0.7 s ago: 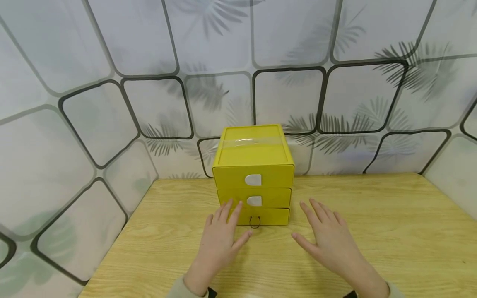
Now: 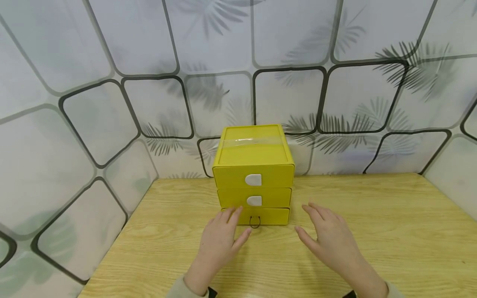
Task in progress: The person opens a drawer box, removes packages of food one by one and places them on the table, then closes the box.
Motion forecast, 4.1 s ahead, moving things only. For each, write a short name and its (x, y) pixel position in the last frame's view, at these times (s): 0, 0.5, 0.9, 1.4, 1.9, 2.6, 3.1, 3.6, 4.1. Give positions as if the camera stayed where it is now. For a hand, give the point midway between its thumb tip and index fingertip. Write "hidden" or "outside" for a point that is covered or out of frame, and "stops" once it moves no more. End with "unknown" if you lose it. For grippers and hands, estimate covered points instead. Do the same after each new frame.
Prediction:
left hand: (247, 217) (246, 223) (245, 222) (240, 211) (228, 193) (221, 179) (220, 172) (219, 170) (216, 168)
right hand: (299, 217) (300, 219) (300, 221) (298, 222) (297, 222) (295, 224) (295, 225) stops

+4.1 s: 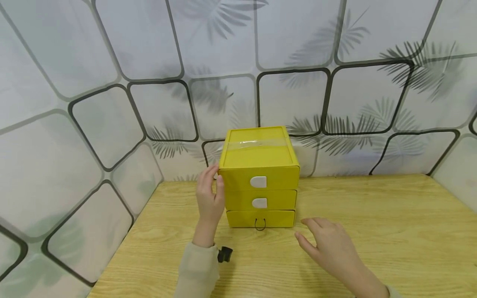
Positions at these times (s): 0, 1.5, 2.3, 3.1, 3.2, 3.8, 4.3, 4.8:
right hand: (298, 229) (295, 231) (292, 230) (272, 203) (270, 198) (264, 186) (261, 182) (258, 184)

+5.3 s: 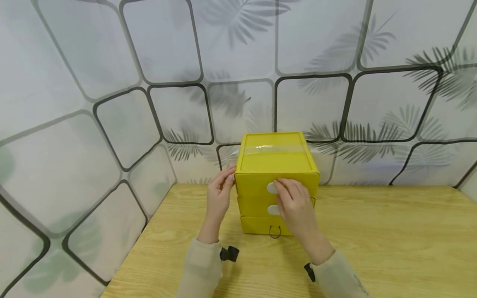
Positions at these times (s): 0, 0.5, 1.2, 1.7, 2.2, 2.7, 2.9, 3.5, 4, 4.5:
yellow drawer with white handle: (277, 185) (276, 184) (276, 184) (276, 185) (277, 187) (276, 191) (277, 194) (278, 199) (278, 203) (279, 206)
right hand: (276, 187) (274, 185) (274, 185) (275, 185) (275, 189) (275, 193) (275, 196) (278, 206) (278, 213) (278, 220)

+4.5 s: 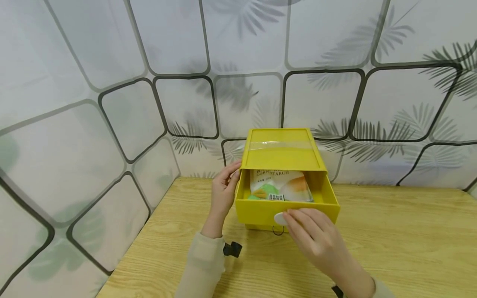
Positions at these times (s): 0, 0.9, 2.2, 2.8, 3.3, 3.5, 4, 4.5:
yellow drawer with white handle: (286, 205) (287, 211) (287, 214) stops
right hand: (285, 219) (287, 230) (287, 235) (285, 235) (282, 238) (280, 239) (283, 238) (289, 231)

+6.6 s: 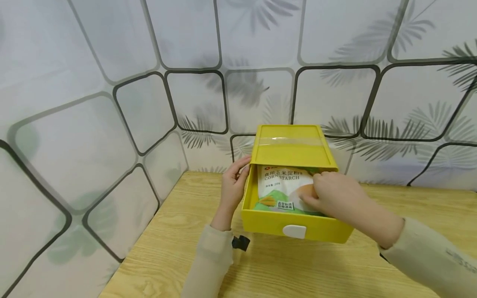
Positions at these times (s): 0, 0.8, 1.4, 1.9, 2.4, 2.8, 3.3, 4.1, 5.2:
right hand: (312, 198) (309, 198) (309, 201) (301, 197) (295, 182) (292, 190) (297, 192) (295, 183) unknown

